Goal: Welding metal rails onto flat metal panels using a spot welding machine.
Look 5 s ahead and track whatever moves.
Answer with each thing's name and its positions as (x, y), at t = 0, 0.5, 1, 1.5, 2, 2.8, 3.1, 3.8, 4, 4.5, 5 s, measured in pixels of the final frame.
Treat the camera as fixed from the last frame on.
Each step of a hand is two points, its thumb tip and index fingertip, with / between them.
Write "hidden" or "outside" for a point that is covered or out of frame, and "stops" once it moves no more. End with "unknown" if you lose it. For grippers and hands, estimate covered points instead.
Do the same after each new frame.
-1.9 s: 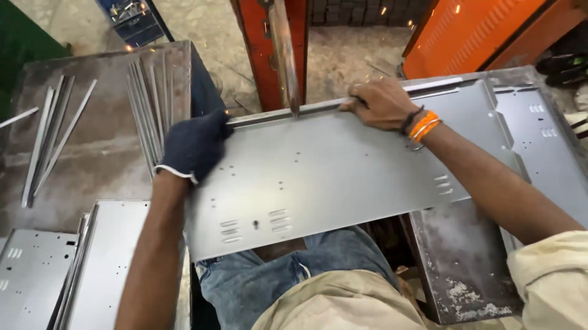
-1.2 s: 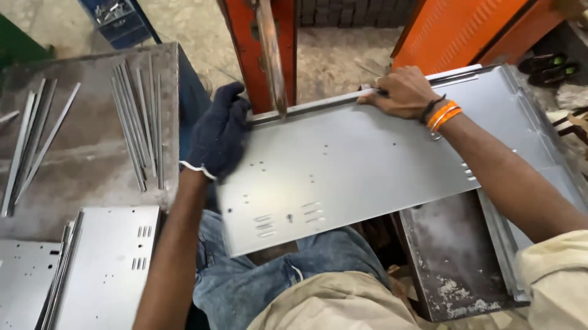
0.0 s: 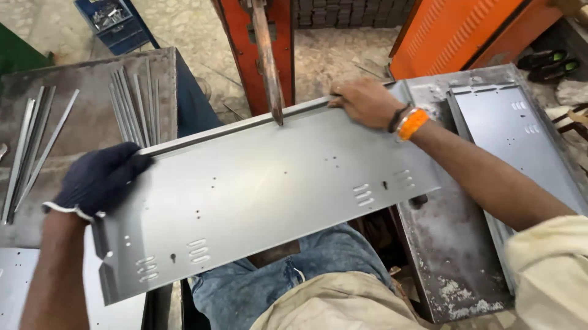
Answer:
flat metal panel with vents: (266, 191) (250, 189) (256, 197) (203, 209) (206, 209) (170, 227) (191, 236) (253, 249) (253, 249) (248, 256) (113, 326)
long metal guide strip: (257, 119) (258, 119) (256, 129) (213, 136) (213, 134) (173, 152) (192, 167) (254, 192) (253, 194) (274, 192) (286, 210)
left hand: (148, 158)/(138, 154) (263, 130)/(253, 124) (262, 132)/(253, 130) (216, 143)/(202, 144) (217, 145)/(205, 145) (176, 159)/(166, 159) (201, 174)/(189, 175) (261, 199)/(251, 191) (263, 207)/(251, 196) (252, 208)/(243, 200) (69, 289)/(65, 287)
right hand: (334, 101)/(343, 101) (319, 111)/(335, 110) (319, 115)/(329, 112) (318, 115)/(317, 110) (321, 115)/(315, 108) (317, 114)/(304, 92) (486, 63)/(504, 59) (331, 184)/(322, 163) (328, 185)/(320, 165) (313, 185)/(322, 177) (322, 215)/(327, 209)

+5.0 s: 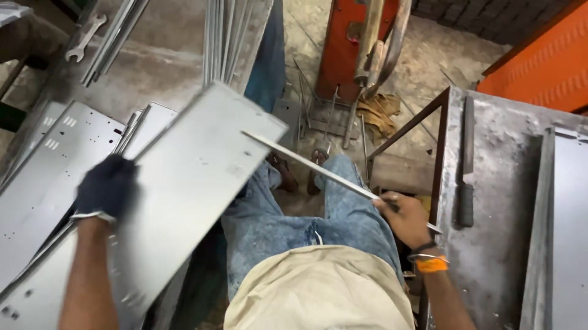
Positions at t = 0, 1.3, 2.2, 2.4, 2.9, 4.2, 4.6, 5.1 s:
flat metal panel with vents: (152, 215) hidden hidden hidden (258, 192) stops
flat metal panel with vents: (570, 234) (570, 234) (499, 212) (487, 172) (402, 113) (373, 95) (388, 94) (384, 103)
long metal guide strip: (340, 181) (534, 253) (582, 228) (557, 203) (495, 98) (504, 94) (399, 64) (392, 72)
left hand: (133, 167)/(129, 165) (482, 201)/(481, 203) (493, 205)/(494, 195) (480, 161)/(486, 147) (373, 132)/(375, 115) (315, 57)/(303, 29) (312, 66)/(322, 19) (321, 80)/(318, 21)
right hand: (375, 201)/(381, 198) (528, 225)/(535, 225) (562, 209)/(568, 205) (554, 195)/(551, 199) (458, 127)/(460, 109) (488, 90)/(489, 77) (411, 65)/(416, 60) (415, 77)/(423, 68)

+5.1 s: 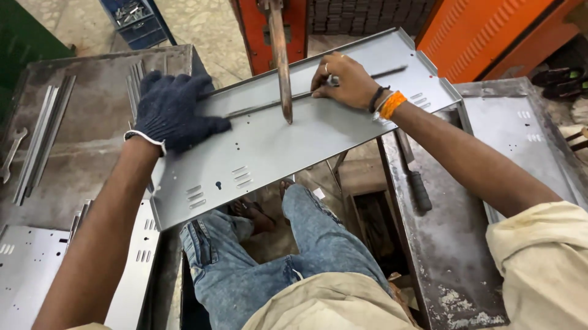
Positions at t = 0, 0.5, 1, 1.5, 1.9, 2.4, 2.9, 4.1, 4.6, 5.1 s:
flat metal panel with vents: (294, 126) (299, 120) (302, 122) (304, 123) (313, 150) (313, 148) (321, 148) (294, 148) (314, 146) (323, 145)
long metal guide strip: (289, 99) (284, 93) (277, 71) (291, 67) (305, 89) (309, 86) (317, 89) (320, 91) (313, 86) (314, 83)
thin metal rail: hidden hidden hidden hidden hidden hidden hidden hidden (126, 117) (201, 140)
left hand: (228, 127)/(207, 79) (219, 127)/(198, 108) (199, 94)/(187, 81) (196, 86)/(191, 83) (210, 104)/(203, 96) (187, 114)/(178, 68) (208, 106)/(204, 98) (180, 163)/(177, 160) (123, 185)/(132, 182) (100, 178)/(97, 174)
right hand: (312, 96)/(316, 88) (312, 88)/(315, 82) (297, 62)/(309, 57) (306, 67)/(309, 61) (325, 93)/(326, 84) (333, 88)/(331, 78) (327, 93)/(334, 84) (338, 101)/(344, 93) (328, 88)/(332, 80) (322, 85)/(325, 77)

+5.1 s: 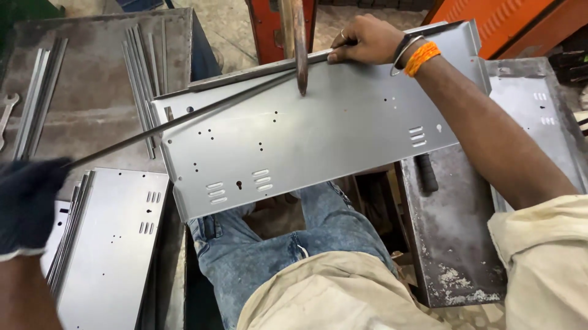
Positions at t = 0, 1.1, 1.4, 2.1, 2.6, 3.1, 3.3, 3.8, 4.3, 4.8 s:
thin metal rail: (198, 113) (319, 64) (323, 67) (325, 65) (321, 64) (323, 66) (321, 67) (321, 65) (324, 65) (316, 72)
left hand: (88, 149)/(85, 145) (216, 79)/(202, 73) (219, 87)/(206, 65) (216, 77)/(207, 73) (199, 84)/(198, 65) (191, 83)/(188, 70) (190, 80)/(185, 74) (176, 64)/(185, 59) (194, 78)/(190, 68) (195, 88)/(192, 78)
right hand: (331, 58)/(334, 48) (336, 56)/(334, 50) (337, 57)/(339, 51) (337, 59)/(338, 50) (339, 58)/(347, 52) (340, 60)/(339, 51) (339, 60)/(336, 51) (337, 59)/(336, 49) (336, 59)/(335, 50) (331, 63)/(350, 65)

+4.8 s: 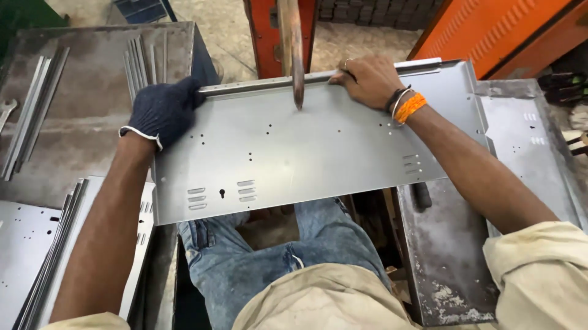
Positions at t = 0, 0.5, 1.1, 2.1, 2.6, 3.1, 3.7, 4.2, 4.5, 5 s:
flat metal panel with vents: (322, 142) (324, 161) (362, 156) (414, 148) (392, 151) (277, 165) (251, 175) (251, 175) (252, 175) (197, 185)
long metal guide strip: (317, 77) (320, 96) (356, 94) (399, 86) (391, 89) (277, 101) (265, 106) (263, 104) (261, 103) (206, 114)
thin metal rail: (317, 85) (320, 104) (355, 102) (399, 94) (390, 97) (278, 108) (266, 113) (263, 111) (262, 110) (207, 121)
left hand: (200, 99)/(198, 89) (201, 119)/(196, 111) (245, 109)/(239, 107) (271, 71)/(276, 50) (278, 99)/(270, 82) (168, 122)/(155, 114) (275, 110)/(268, 106) (270, 113)/(265, 108) (271, 112)/(263, 109) (227, 121)/(212, 119)
right hand: (332, 77)/(350, 79) (333, 99)/(349, 98) (371, 96)/(386, 95) (416, 90)/(445, 94) (390, 96)/(411, 92) (345, 99)/(358, 99) (322, 105)/(333, 102) (326, 106)/(332, 102) (323, 105)/(330, 102) (333, 107)/(307, 88)

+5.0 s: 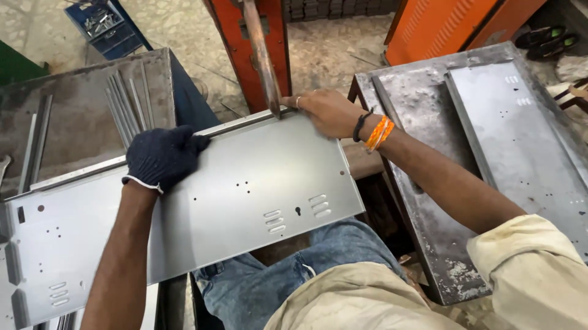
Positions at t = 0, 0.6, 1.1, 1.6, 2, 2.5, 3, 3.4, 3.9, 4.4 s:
flat metal panel with vents: (184, 211) (192, 218) (241, 233) (241, 230) (241, 232) (239, 229) (204, 257) outside outside hidden
long metal guide strip: (184, 138) (195, 146) (246, 179) (244, 182) (238, 185) (237, 183) (369, 168) (291, 202) (259, 213) (457, 191)
thin metal rail: (186, 145) (197, 153) hidden hidden hidden hidden hidden hidden hidden hidden
left hand: (206, 141)/(191, 142) (214, 150)/(199, 152) (264, 188)/(251, 176) (263, 197)/(249, 177) (265, 194)/(249, 178) (259, 190)/(247, 175) (199, 203)/(194, 201) (31, 304)/(28, 305) (209, 212)/(219, 207) (354, 185)/(359, 178)
right hand: (309, 111)/(280, 97) (313, 118)/(294, 89) (328, 182)/(322, 149) (331, 181)/(324, 142) (332, 159)/(329, 144) (267, 195)/(270, 161) (378, 175)/(392, 176) (311, 208)/(321, 205) (283, 218)/(297, 210) (429, 174)/(431, 164)

